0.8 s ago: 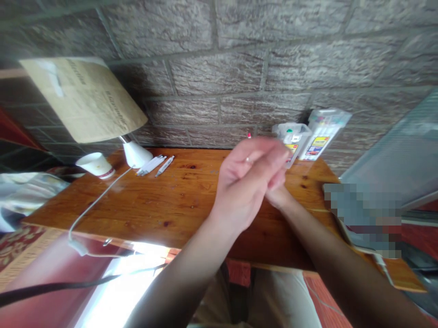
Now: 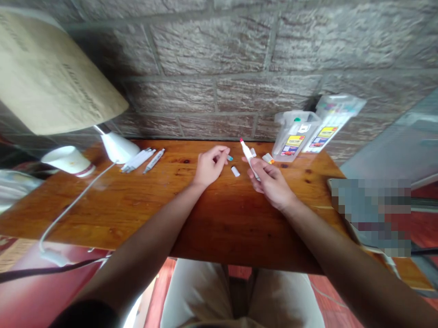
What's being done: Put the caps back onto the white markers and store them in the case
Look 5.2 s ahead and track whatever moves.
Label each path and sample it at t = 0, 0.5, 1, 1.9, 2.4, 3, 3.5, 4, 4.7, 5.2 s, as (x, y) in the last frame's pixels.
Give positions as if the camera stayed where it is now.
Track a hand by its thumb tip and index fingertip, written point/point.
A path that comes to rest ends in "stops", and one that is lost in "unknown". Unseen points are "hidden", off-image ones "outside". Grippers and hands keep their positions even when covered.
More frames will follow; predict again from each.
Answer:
white marker with red tip: (250, 160) (257, 160) (233, 160) (240, 162) (243, 165) (246, 168) (252, 164) (253, 165) (256, 166) (261, 160)
white marker cap with pink end: hidden hidden (257, 170) (270, 151) (261, 157) (263, 161) (277, 151) (278, 153) (282, 157) (278, 140)
left hand: (230, 151)/(230, 153) (240, 154)/(245, 156) (242, 150)/(240, 160) (248, 166)/(245, 167) (251, 170)/(248, 168) (253, 173)/(249, 171) (253, 172)/(246, 175) (253, 172)/(246, 173) (254, 174)/(253, 174) (257, 177)/(244, 183)
right hand: (252, 159)/(243, 161) (260, 154)/(252, 168) (265, 159)/(263, 157) (275, 152)/(275, 145) (266, 157)/(267, 149) (253, 167)/(254, 156) (266, 154)/(266, 152) (264, 154)/(265, 155) (257, 164)/(254, 160) (264, 157)/(260, 151)

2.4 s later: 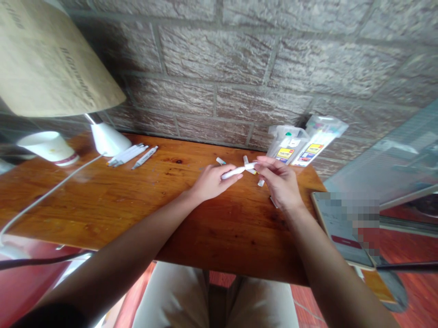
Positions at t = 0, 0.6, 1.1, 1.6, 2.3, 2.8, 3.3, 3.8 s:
white marker with red tip: (234, 171) (237, 174) (243, 171) (243, 172) (246, 173) (251, 168) (255, 170) (255, 172)
white marker cap with pink end: (252, 165) (254, 169) (267, 161) (268, 163) (271, 167) (268, 151) (271, 157) (271, 157)
left hand: (241, 176)/(239, 175) (243, 179)/(240, 178) (243, 179)/(236, 181) (243, 179)/(236, 179) (244, 180)/(243, 181) (246, 184)/(233, 189) (247, 187)/(237, 191) (247, 189)/(240, 191)
right hand: (256, 165)/(258, 158) (244, 174)/(246, 163) (256, 163)/(257, 161) (255, 163)/(256, 164) (247, 171)/(245, 168) (254, 166)/(251, 159) (285, 150)/(246, 163) (285, 151)/(244, 168)

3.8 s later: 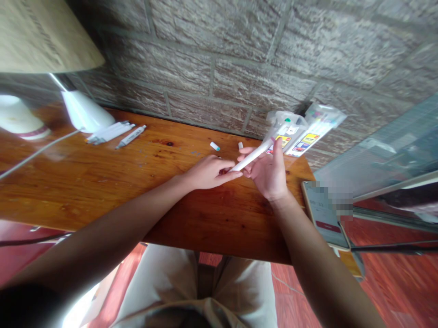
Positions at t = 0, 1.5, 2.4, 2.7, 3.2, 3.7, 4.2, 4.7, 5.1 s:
white marker with red tip: (250, 158) (250, 157) (254, 158) (256, 156) (256, 161) (260, 171) (260, 173) (258, 174) (256, 171)
white marker cap with pink end: (268, 142) (269, 143) (273, 145) (278, 144) (278, 149) (282, 156) (283, 156) (279, 157) (275, 152)
left hand: (240, 176)/(233, 178) (239, 173)/(235, 175) (241, 173)/(230, 178) (241, 173)/(226, 178) (242, 176)/(228, 180) (245, 184)/(231, 187) (243, 180)/(226, 185) stops
right hand: (284, 136)/(238, 153) (281, 134)/(248, 154) (283, 136)/(254, 143) (288, 136)/(260, 142) (296, 136)/(259, 140) (293, 139)/(262, 150) (295, 139)/(273, 165) (290, 140)/(271, 162) (289, 135)/(265, 156)

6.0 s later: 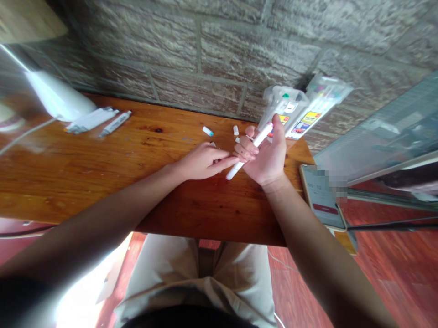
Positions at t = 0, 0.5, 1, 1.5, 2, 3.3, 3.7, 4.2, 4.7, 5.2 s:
right hand: (276, 112)/(253, 129) (279, 113)/(256, 131) (282, 111)/(256, 130) (280, 111)/(255, 126) (280, 110)/(254, 130) (289, 110)/(252, 132) (284, 111)/(246, 119) (278, 109)/(241, 116) (281, 109)/(241, 114) (277, 109)/(241, 123)

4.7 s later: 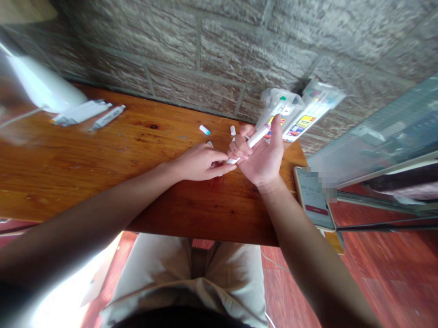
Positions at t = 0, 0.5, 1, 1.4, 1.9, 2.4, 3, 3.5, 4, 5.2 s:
right hand: (278, 111)/(239, 114) (274, 110)/(239, 123) (278, 110)/(240, 129) (276, 110)/(240, 133) (279, 111)/(239, 135) (279, 111)/(238, 133) (281, 110)/(234, 134) (280, 110)/(238, 138) (279, 111)/(235, 118) (280, 109)/(234, 129)

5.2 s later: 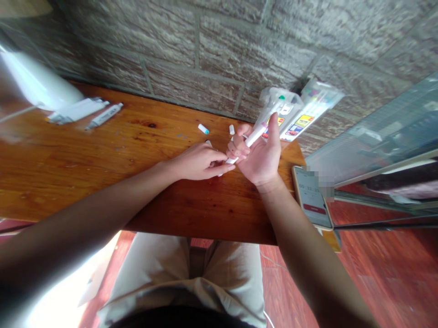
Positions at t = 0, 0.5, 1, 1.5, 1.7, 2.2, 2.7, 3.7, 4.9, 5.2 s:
right hand: (279, 108)/(233, 127) (279, 108)/(236, 133) (277, 108)/(233, 133) (277, 109)/(242, 134) (280, 111)/(250, 129) (281, 113)/(254, 127) (279, 112)/(249, 130) (275, 112)/(245, 126) (268, 110)/(236, 133) (267, 110)/(230, 130)

